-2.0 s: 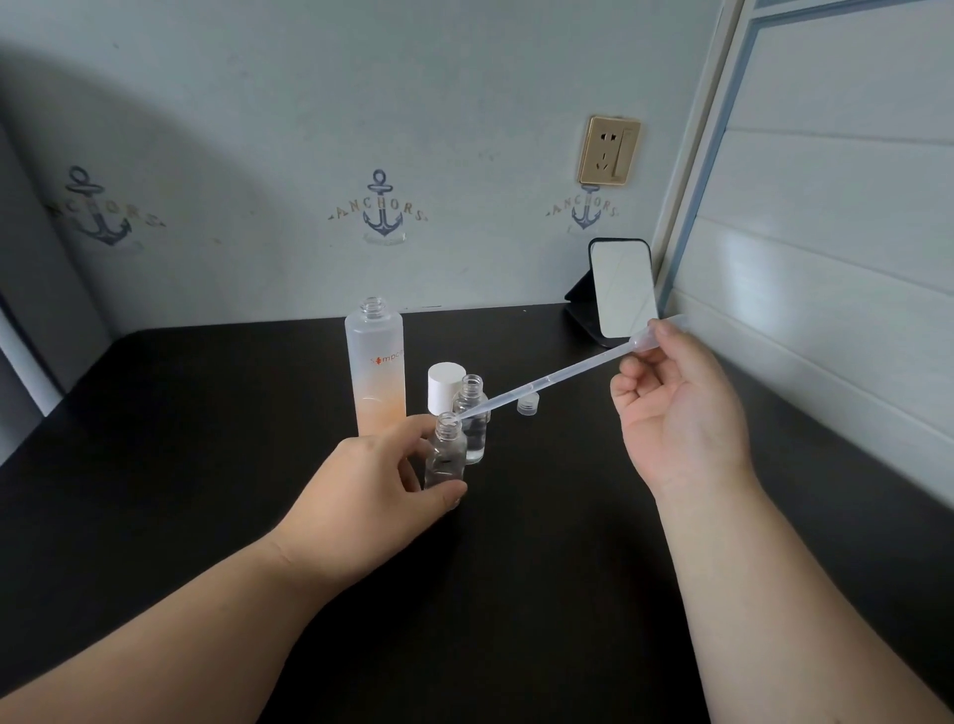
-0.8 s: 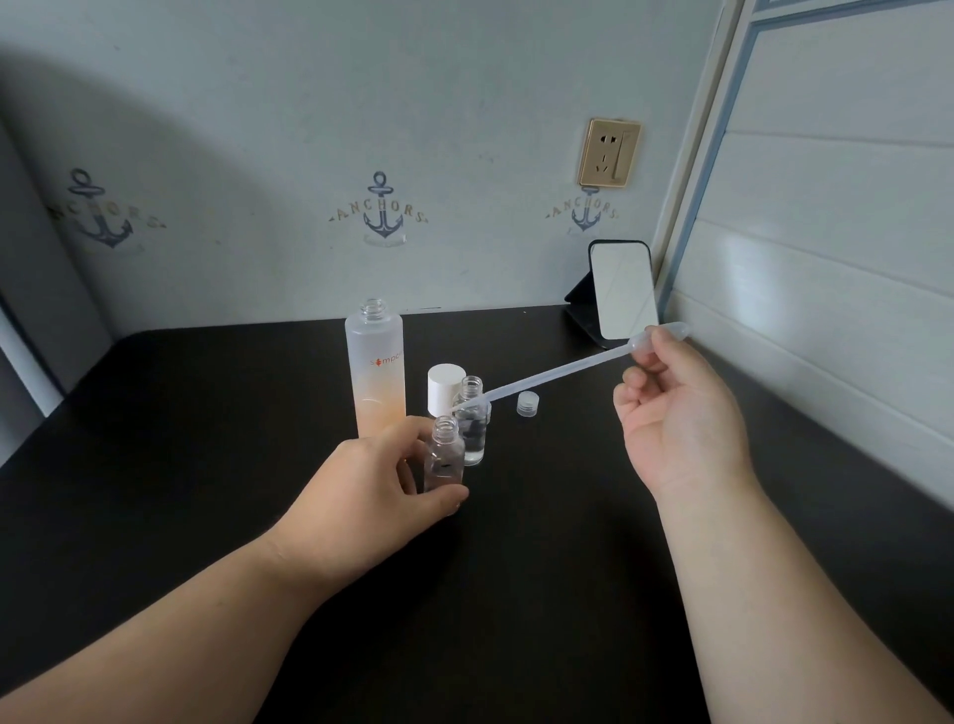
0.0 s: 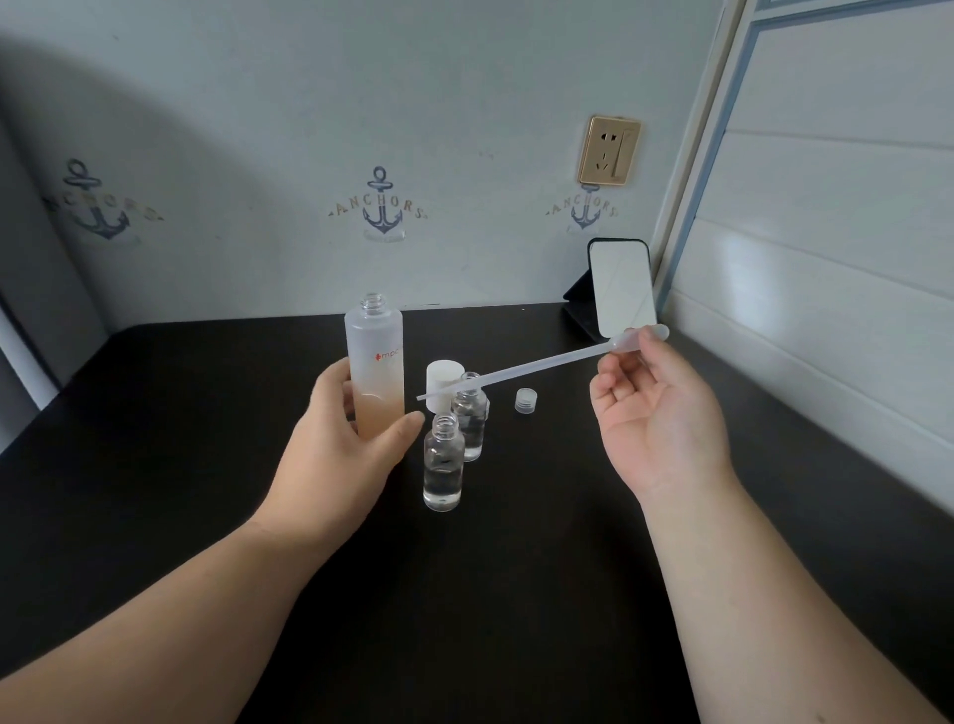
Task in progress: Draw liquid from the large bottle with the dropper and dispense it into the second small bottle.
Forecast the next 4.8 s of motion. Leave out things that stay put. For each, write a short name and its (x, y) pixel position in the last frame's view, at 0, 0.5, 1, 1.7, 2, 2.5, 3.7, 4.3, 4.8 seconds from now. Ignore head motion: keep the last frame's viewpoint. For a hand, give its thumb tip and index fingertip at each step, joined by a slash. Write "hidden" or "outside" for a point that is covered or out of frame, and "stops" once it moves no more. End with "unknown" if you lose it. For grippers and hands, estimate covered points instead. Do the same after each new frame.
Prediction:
clear plastic dropper: (546, 363) (552, 320) (564, 332) (482, 370) (485, 369) (541, 344) (568, 368) stops
large frosted orange bottle: (377, 379) (381, 378) (385, 379) (404, 397) (404, 395) (396, 389) (373, 381) stops
left hand: (415, 413)/(366, 355) (402, 410)/(382, 370) (384, 415)/(378, 364) (388, 429)/(386, 362) (389, 427)/(381, 361) (383, 420)/(371, 356) (407, 410)/(361, 361) (454, 460)/(444, 425) (461, 483)/(469, 446)
right hand: (629, 332)/(631, 337) (640, 323)/(638, 326) (645, 326)/(641, 330) (550, 357)/(541, 351) (557, 353)/(548, 350) (624, 334)/(614, 336) (650, 328)/(645, 335) stops

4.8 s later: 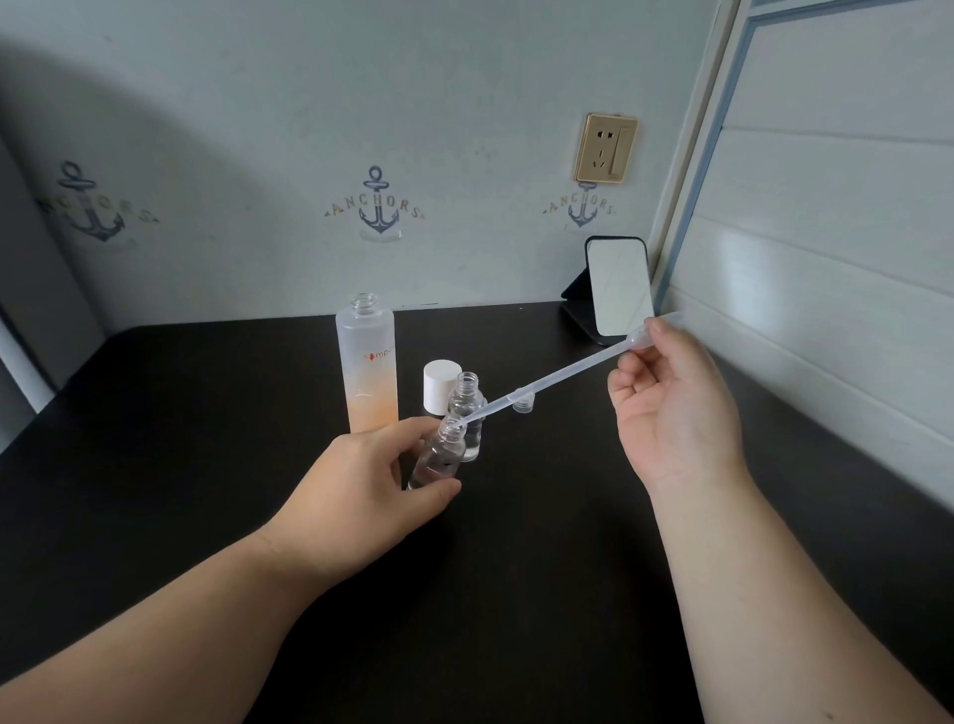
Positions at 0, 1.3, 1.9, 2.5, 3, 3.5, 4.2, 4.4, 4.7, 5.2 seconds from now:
clear plastic dropper: (566, 373) (565, 361) (559, 356) (557, 326) (558, 326) (538, 350) (484, 373) (484, 372) (508, 359) (560, 335)
large frosted orange bottle: (368, 379) (368, 379) (369, 382) (379, 377) (382, 381) (399, 398) (409, 401) (409, 401) (403, 398) (384, 385)
left hand: (458, 484)/(465, 446) (465, 488)/(461, 457) (390, 413)/(349, 354) (396, 409)/(387, 364) (392, 414)/(387, 361) (387, 428)/(379, 364) (396, 434)/(391, 367) (395, 433)/(386, 365) (390, 430)/(381, 363) (379, 416)/(363, 358)
right hand: (639, 327)/(646, 337) (641, 330)/(638, 334) (639, 328)/(638, 338) (645, 324)/(650, 328) (649, 321)/(652, 323) (615, 335)/(627, 328) (545, 359)/(556, 351) (547, 358)/(549, 349) (586, 338)/(587, 336) (637, 327)/(649, 329)

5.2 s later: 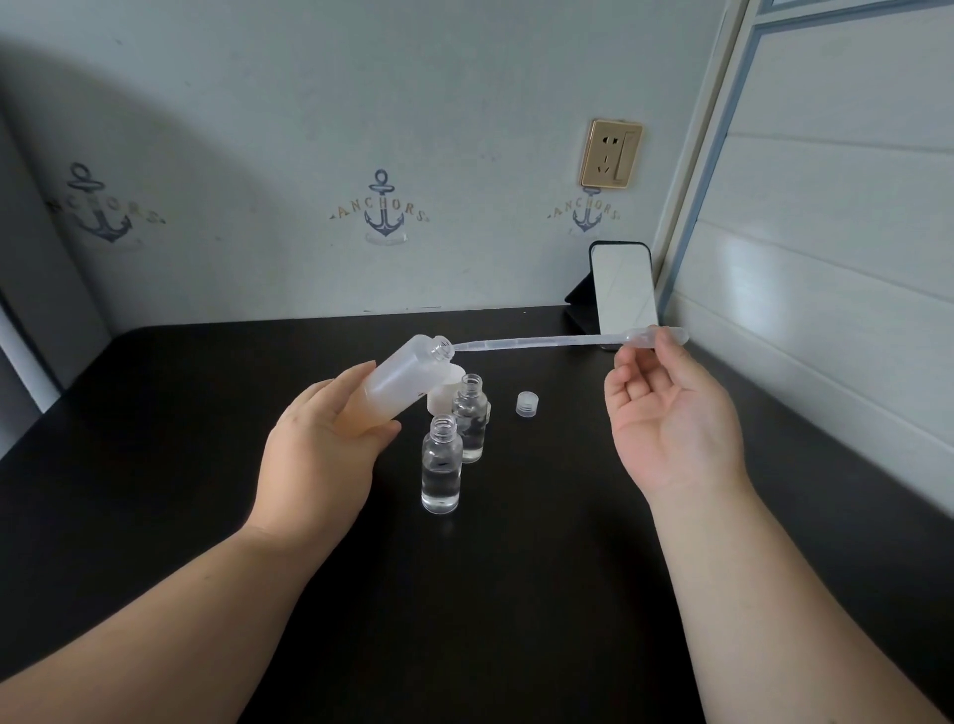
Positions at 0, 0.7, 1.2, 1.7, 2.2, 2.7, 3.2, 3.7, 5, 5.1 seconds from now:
clear plastic dropper: (565, 340) (569, 371) (568, 376) (569, 374) (572, 381) (569, 378) (568, 379) (572, 373) (558, 367) (554, 357)
large frosted orange bottle: (389, 388) (353, 376) (354, 378) stops
left hand: (383, 418)/(368, 361) (380, 398)/(337, 358) (332, 406)/(320, 365) (473, 486)/(453, 452) (456, 486)/(462, 451) (459, 484)/(464, 450) (458, 484)/(465, 438) (458, 483)/(458, 460) (384, 403)/(359, 390) (386, 408)/(363, 388)

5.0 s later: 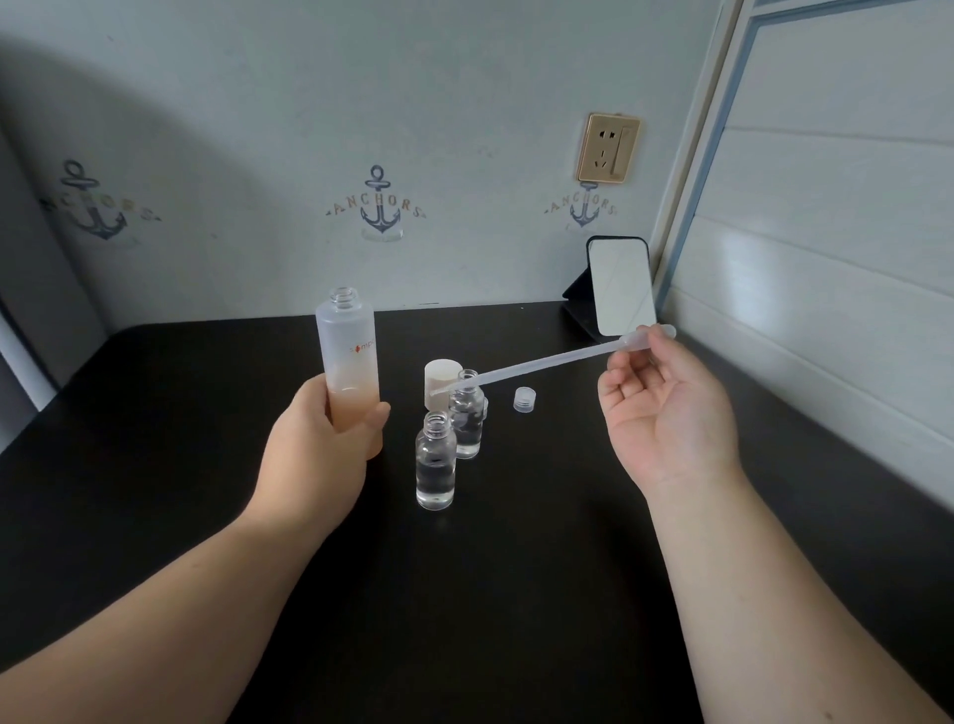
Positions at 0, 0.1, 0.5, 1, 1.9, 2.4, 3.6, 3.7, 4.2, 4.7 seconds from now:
clear plastic dropper: (555, 361) (551, 351) (559, 326) (568, 334) (495, 365) (489, 369) (566, 358) (566, 364) stops
large frosted orange bottle: (350, 375) (357, 375) (392, 377) (389, 381) (406, 395) (407, 396) (364, 375) stops
left hand: (380, 399)/(355, 386) (383, 404)/(360, 384) (396, 415)/(395, 387) (387, 419)/(384, 370) (390, 427)/(383, 370) (390, 427)/(380, 369) (390, 405)/(367, 393) (390, 404)/(360, 374) (348, 409)/(315, 360) (438, 454)/(434, 428)
right hand: (638, 332)/(644, 336) (641, 330)/(645, 335) (646, 321)/(648, 329) (654, 325)/(657, 329) (564, 350)/(578, 347) (556, 351)/(553, 346) (646, 329)/(651, 332) (644, 330)/(646, 334) (641, 328)/(641, 331) (636, 325)/(643, 334)

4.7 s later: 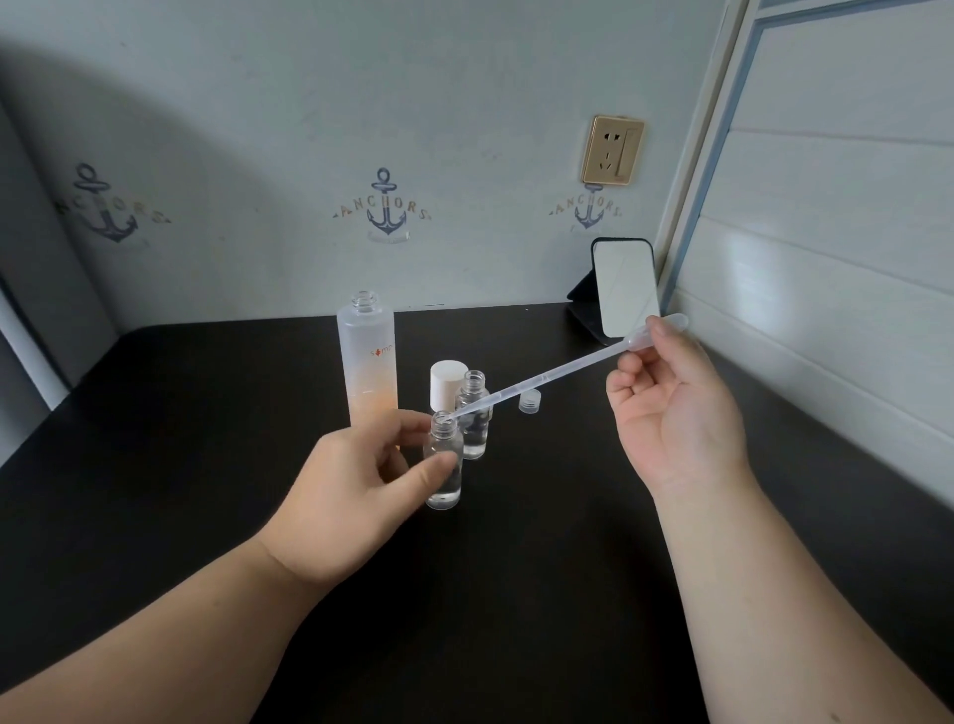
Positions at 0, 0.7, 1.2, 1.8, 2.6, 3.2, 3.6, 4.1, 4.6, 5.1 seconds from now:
clear plastic dropper: (569, 367) (574, 369) (574, 370) (573, 361) (557, 334) (564, 330) (551, 345) (476, 382) (514, 360) (563, 340)
large frosted orange bottle: (370, 378) (370, 378) (370, 378) (370, 378) (374, 377) (396, 380) (401, 390) (416, 400) (406, 396) (394, 386)
left hand: (445, 453)/(441, 428) (459, 480)/(461, 445) (460, 479)/(462, 446) (468, 484)/(457, 455) (398, 404)/(372, 379) (400, 416)/(397, 371) (389, 425)/(386, 367) (394, 432)/(392, 369) (390, 429)/(382, 365) (384, 416)/(367, 358)
right hand: (642, 326)/(648, 335) (645, 325)/(655, 330) (643, 330)/(657, 333) (649, 333)/(648, 333) (646, 324)/(652, 332) (652, 323)/(655, 324) (627, 333)/(639, 331) (537, 366)/(540, 360) (589, 343)/(590, 342) (642, 331)/(642, 332)

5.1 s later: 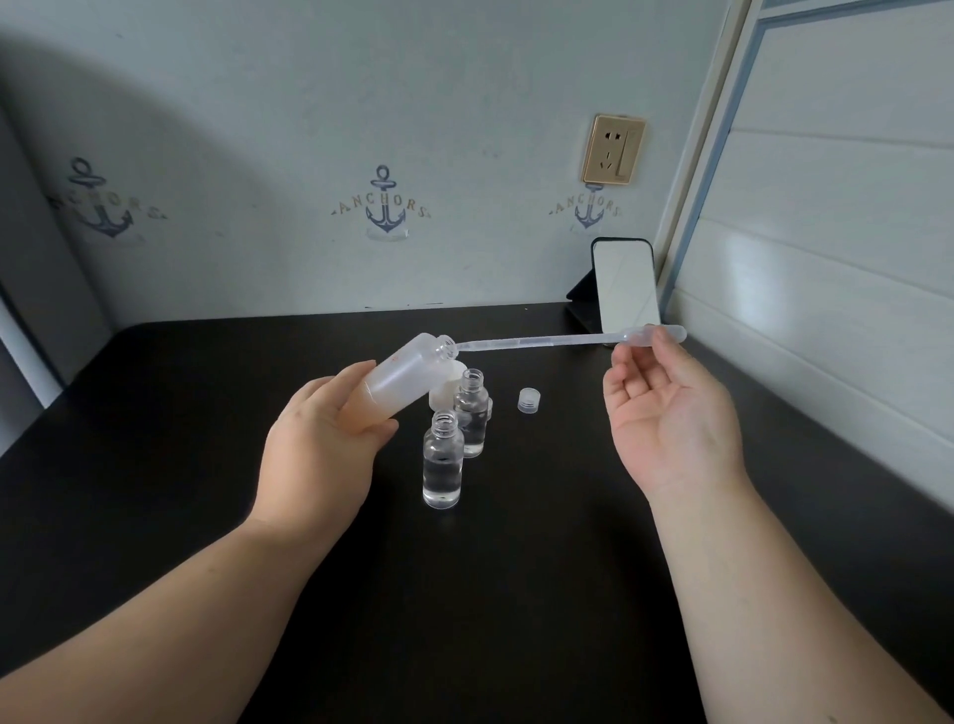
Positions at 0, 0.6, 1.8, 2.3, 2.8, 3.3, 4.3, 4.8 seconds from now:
clear plastic dropper: (563, 340) (572, 364) (571, 367) (573, 369) (573, 369) (572, 360) (561, 328) (571, 335)
large frosted orange bottle: (392, 385) (368, 375) (366, 374) (366, 374) (366, 374) (366, 374) (394, 378) (394, 382)
left hand: (382, 416)/(366, 357) (393, 403)/(359, 367) (460, 474)/(455, 443) (457, 473)/(456, 423) (460, 477)/(456, 447) (449, 446)/(441, 422) (410, 412)/(401, 374) (395, 419)/(391, 367)

